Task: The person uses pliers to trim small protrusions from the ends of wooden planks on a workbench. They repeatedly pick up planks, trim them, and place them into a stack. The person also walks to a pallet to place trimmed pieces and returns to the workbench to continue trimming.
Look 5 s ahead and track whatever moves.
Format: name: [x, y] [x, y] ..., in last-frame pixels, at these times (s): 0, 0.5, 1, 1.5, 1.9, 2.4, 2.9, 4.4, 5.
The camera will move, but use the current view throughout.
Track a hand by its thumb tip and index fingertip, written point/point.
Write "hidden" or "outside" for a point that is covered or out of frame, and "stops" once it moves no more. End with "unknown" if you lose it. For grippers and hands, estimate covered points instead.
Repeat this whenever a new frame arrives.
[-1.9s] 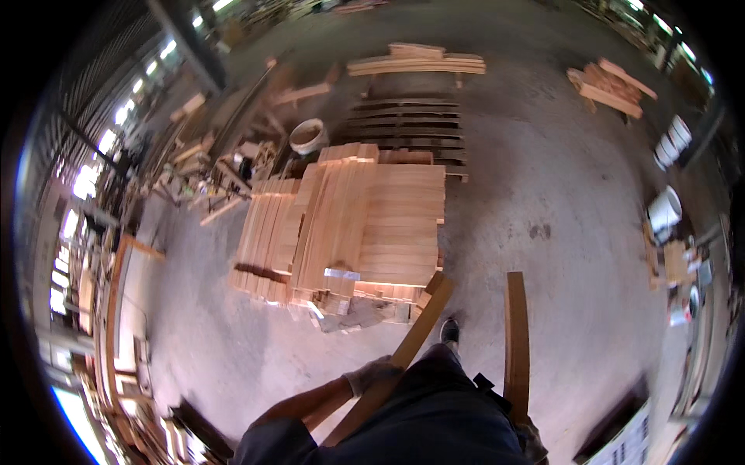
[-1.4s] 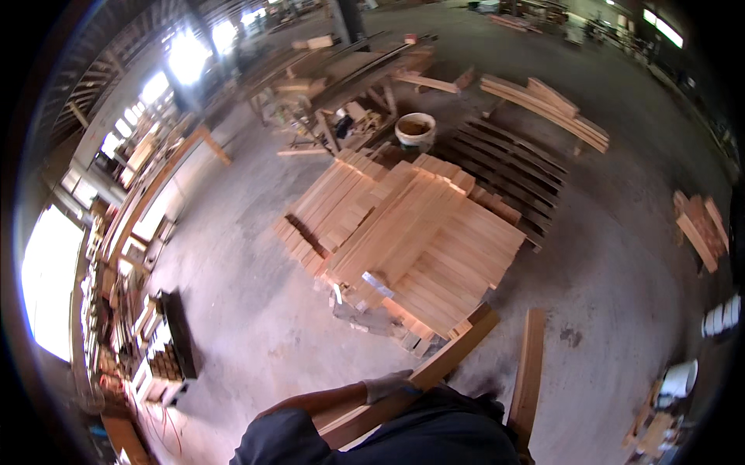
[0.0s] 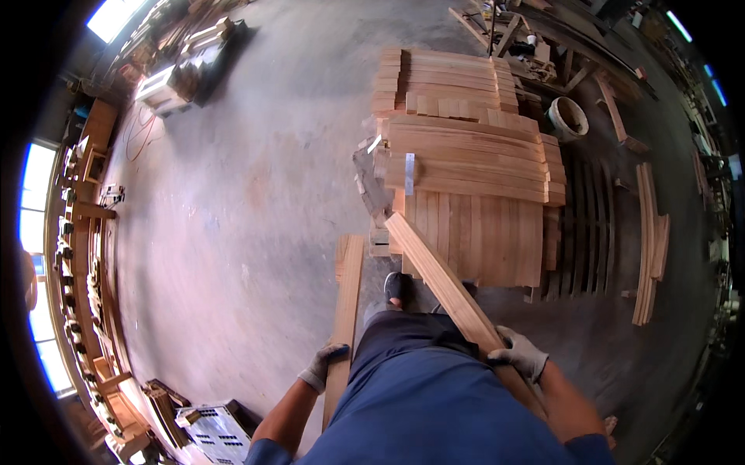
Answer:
bundle of wooden planks: [471, 320] [488, 252] [482, 235] [477, 230] [478, 226] [469, 230] [469, 220] stops
bundle of wooden planks: [342, 337] [366, 357] [372, 366] [386, 373] [384, 370] [386, 375] [386, 371] [389, 357] [409, 319]
left hand: [342, 348]/[348, 344] [359, 388]/[366, 386] [367, 411]/[378, 412] [383, 407]/[388, 403] [390, 414]/[393, 411] [395, 415]/[400, 413] [392, 413]/[397, 412] [399, 404]/[402, 403] [412, 378]/[378, 341]
right hand: [490, 356]/[493, 328] [499, 281]/[499, 236] [498, 252]/[490, 216] [475, 241]/[478, 212] [414, 210]/[414, 208] [462, 253]/[454, 211] [476, 240]/[466, 199] [398, 184]/[400, 188] [467, 253]/[465, 261]

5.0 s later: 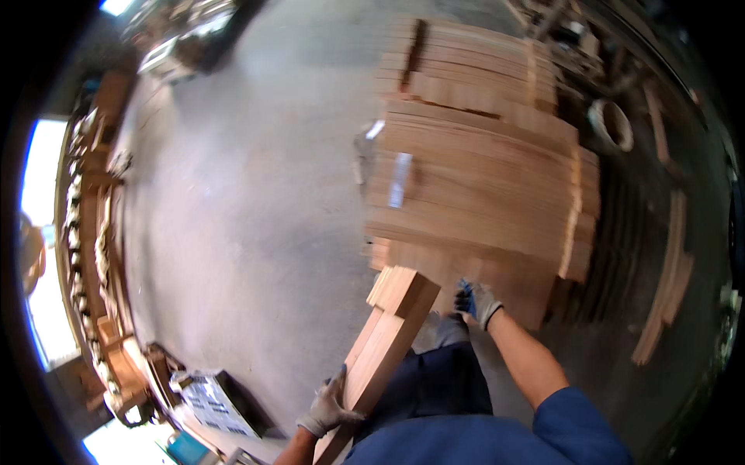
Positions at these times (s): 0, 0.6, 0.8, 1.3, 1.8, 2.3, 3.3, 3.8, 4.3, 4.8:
bundle of wooden planks: [372, 360] [467, 311] [476, 302] [478, 280] [470, 277] stops
left hand: [367, 417]/[341, 369] [472, 328]/[495, 291] [482, 320]/[503, 284] [461, 321]/[472, 298] [385, 349]/[373, 337] [352, 332]/[343, 321] [337, 383]/[333, 377] [315, 380]/[316, 374] [291, 391]/[293, 387] [308, 381]/[309, 374]
right hand: [463, 279]/[458, 287] [493, 352]/[487, 352] [494, 358]/[488, 359] [491, 350]/[484, 351] [486, 302]/[476, 302] [475, 378]/[474, 377] [463, 414]/[459, 415] [422, 396]/[421, 393] [399, 393]/[398, 392] [406, 384]/[404, 383]

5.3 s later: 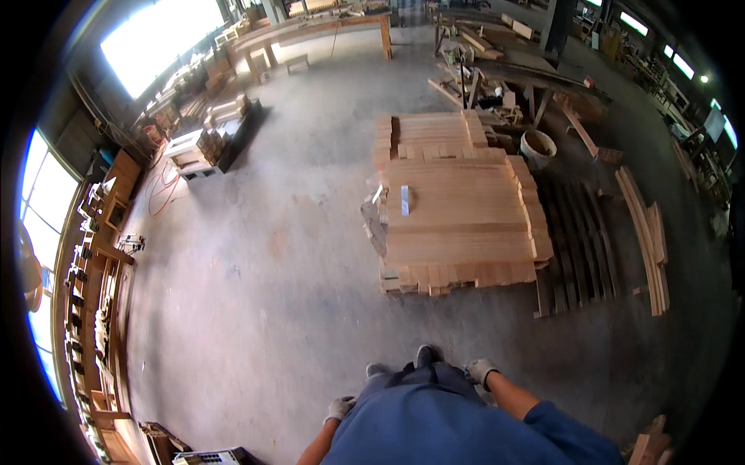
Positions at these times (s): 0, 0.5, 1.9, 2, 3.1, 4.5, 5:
left hand: [355, 398]/[354, 396] [356, 401]/[355, 400] [299, 392]/[301, 390] [303, 396]/[303, 393] [259, 304]/[261, 310] [225, 224]/[228, 234] [231, 222]/[236, 229]
right hand: [463, 366]/[463, 370] [463, 354]/[462, 359] [378, 321]/[387, 323] [381, 319]/[390, 323] [324, 230]/[326, 235] [269, 152]/[270, 156] [288, 173]/[293, 175]

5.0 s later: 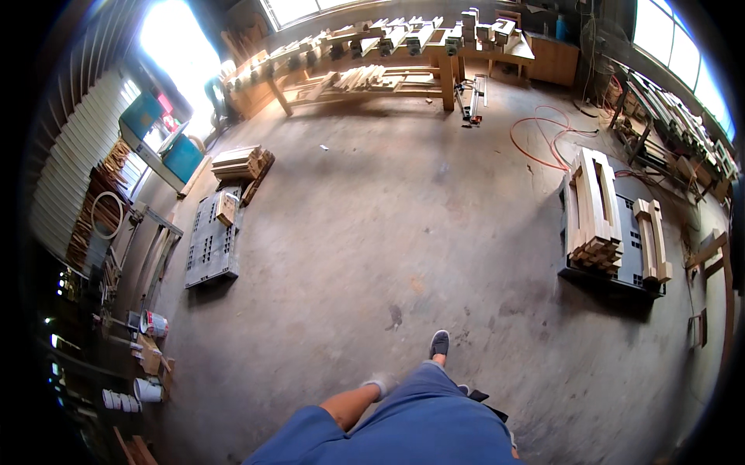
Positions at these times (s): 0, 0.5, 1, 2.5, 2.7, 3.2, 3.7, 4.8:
left hand: [401, 384]/[397, 382] [424, 331]/[421, 331] [409, 359]/[403, 361] [452, 300]/[449, 299] [472, 270]/[469, 260] [470, 265]/[474, 254] [463, 261]/[467, 240] [428, 242]/[469, 239]
right hand: [490, 430]/[488, 431] [525, 378]/[526, 384] [542, 357]/[540, 356] [518, 288]/[518, 295] [499, 253]/[486, 256] [497, 256]/[481, 253] [498, 259]/[485, 255] [487, 260]/[484, 267]

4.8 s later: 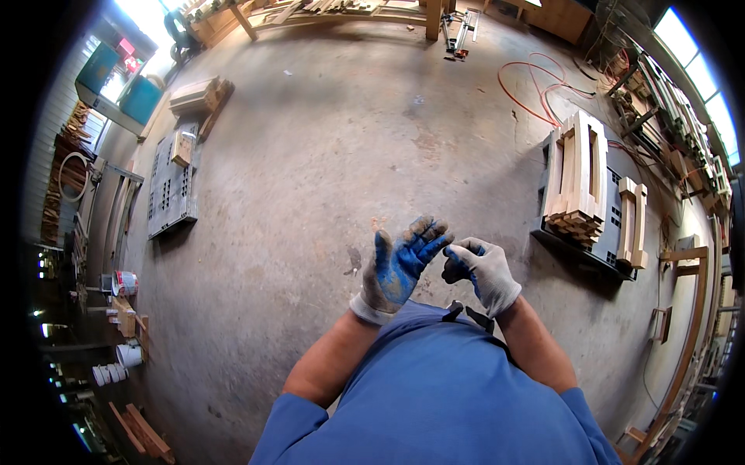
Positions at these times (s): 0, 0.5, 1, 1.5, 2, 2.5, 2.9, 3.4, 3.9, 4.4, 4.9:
left hand: [377, 231]/[434, 219] [438, 258]/[437, 229] [436, 255]/[436, 232] [438, 253]/[438, 232] [440, 257]/[440, 235] [435, 253]/[437, 236] [442, 257]/[444, 234] [442, 254]/[443, 233] [443, 254]/[445, 233] [445, 264]/[451, 244] [462, 274]/[469, 255]
right hand: [453, 248]/[449, 253] [450, 253]/[447, 256] [449, 256]/[448, 261] [452, 259]/[450, 262] [452, 263]/[451, 265] [453, 266]/[451, 268] [456, 258]/[452, 261] [458, 258]/[455, 261] [460, 260]/[455, 261] [459, 265]/[454, 267] [473, 279]/[471, 278]

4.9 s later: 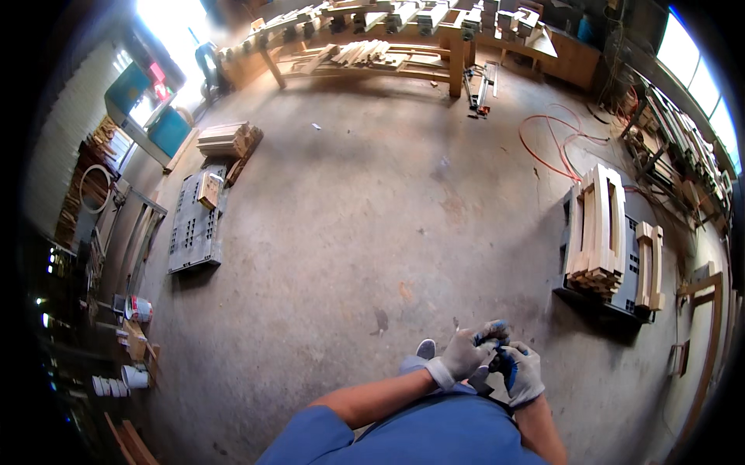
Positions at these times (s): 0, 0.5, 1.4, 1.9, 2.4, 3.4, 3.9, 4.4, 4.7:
left hand: [495, 343]/[502, 325] [528, 348]/[528, 326] [463, 372]/[455, 373] [585, 327]/[575, 325] [587, 335]/[584, 336] [655, 330]/[652, 332] [654, 315]/[653, 315] [665, 336]/[661, 336] [677, 328]/[672, 327]
right hand: [505, 347]/[503, 345] [539, 371]/[533, 373] [599, 405]/[595, 403] [597, 421]/[594, 421] [561, 443]/[556, 447] [640, 416]/[638, 415] [658, 394]/[658, 395] [685, 376]/[684, 376] [683, 371]/[681, 373]

